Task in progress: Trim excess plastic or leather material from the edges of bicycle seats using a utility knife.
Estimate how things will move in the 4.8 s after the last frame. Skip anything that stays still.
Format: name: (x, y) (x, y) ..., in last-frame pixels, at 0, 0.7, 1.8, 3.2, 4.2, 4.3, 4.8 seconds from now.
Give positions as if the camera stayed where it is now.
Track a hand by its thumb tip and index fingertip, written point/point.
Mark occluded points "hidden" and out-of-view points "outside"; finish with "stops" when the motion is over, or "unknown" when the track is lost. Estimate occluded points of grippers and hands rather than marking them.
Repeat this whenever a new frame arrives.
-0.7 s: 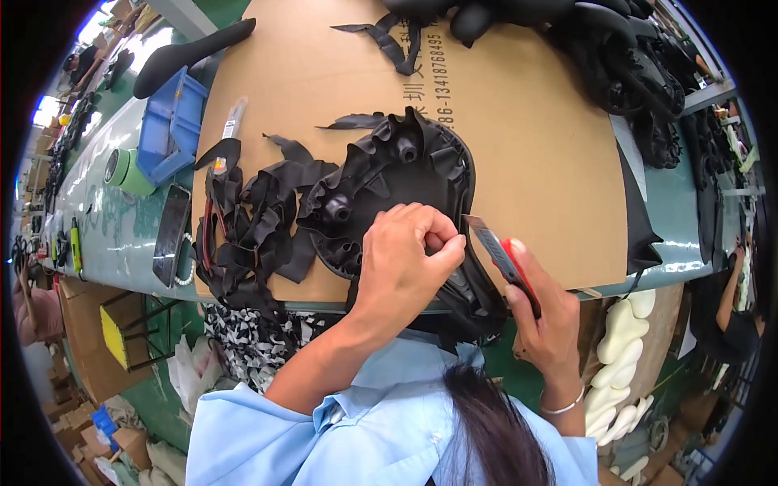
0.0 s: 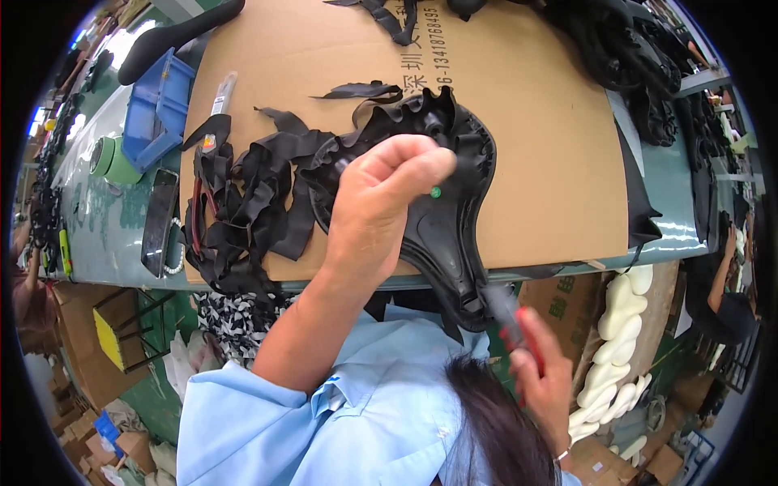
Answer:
black bicycle seat with green sticker: (419, 200) (413, 181) (344, 198) (333, 202) (313, 178) (324, 185) (348, 165)
red utility knife: (515, 334) (532, 271) (482, 209) (480, 247) (480, 203) (482, 176) (459, 213)
black leather edge strip: hidden hidden (439, 232) (425, 211) (411, 138) (411, 152) (356, 77)
left hand: (456, 172)/(450, 173) (441, 228)/(433, 219) (418, 183)/(393, 191) (408, 201)/(398, 206) (414, 140)/(394, 148) (443, 104)/(418, 118) (327, 24)/(339, 28)
right hand: (519, 350)/(531, 309) (511, 294)/(540, 247) (461, 237)/(474, 209) (493, 272)/(489, 223) (492, 228)/(481, 178) (492, 204)/(478, 155) (466, 239)/(476, 179)

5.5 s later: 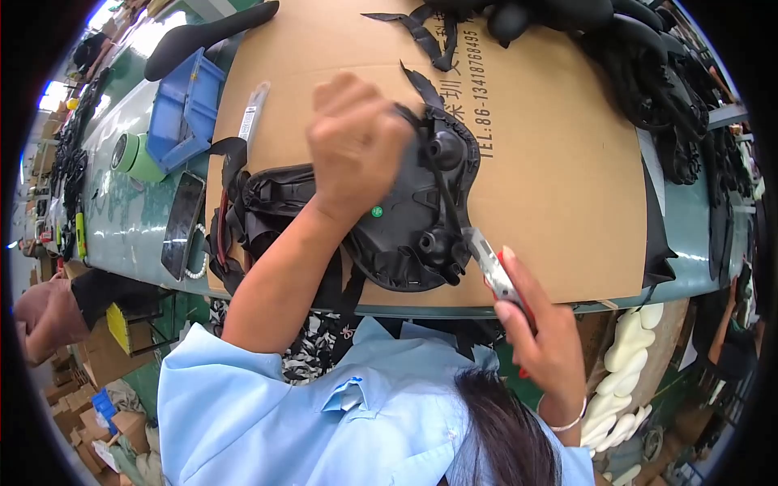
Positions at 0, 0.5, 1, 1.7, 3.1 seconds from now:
black bicycle seat with green sticker: (383, 209) (435, 296) (418, 290) (371, 236) outside
red utility knife: (501, 282) (545, 240) (526, 289) (524, 257) (676, 239)
black leather edge strip: (428, 164) (430, 221) (408, 181) (350, 167) (313, 64)
left hand: (413, 109)/(387, 139) (379, 181)/(416, 194) (350, 50)/(376, 163) (226, 165)/(302, 245) (293, 10)/(309, 14)
right hand: (498, 312)/(506, 255) (556, 257)/(539, 214) (531, 316)/(531, 259) (545, 286)/(517, 237) (663, 243)/(661, 209)

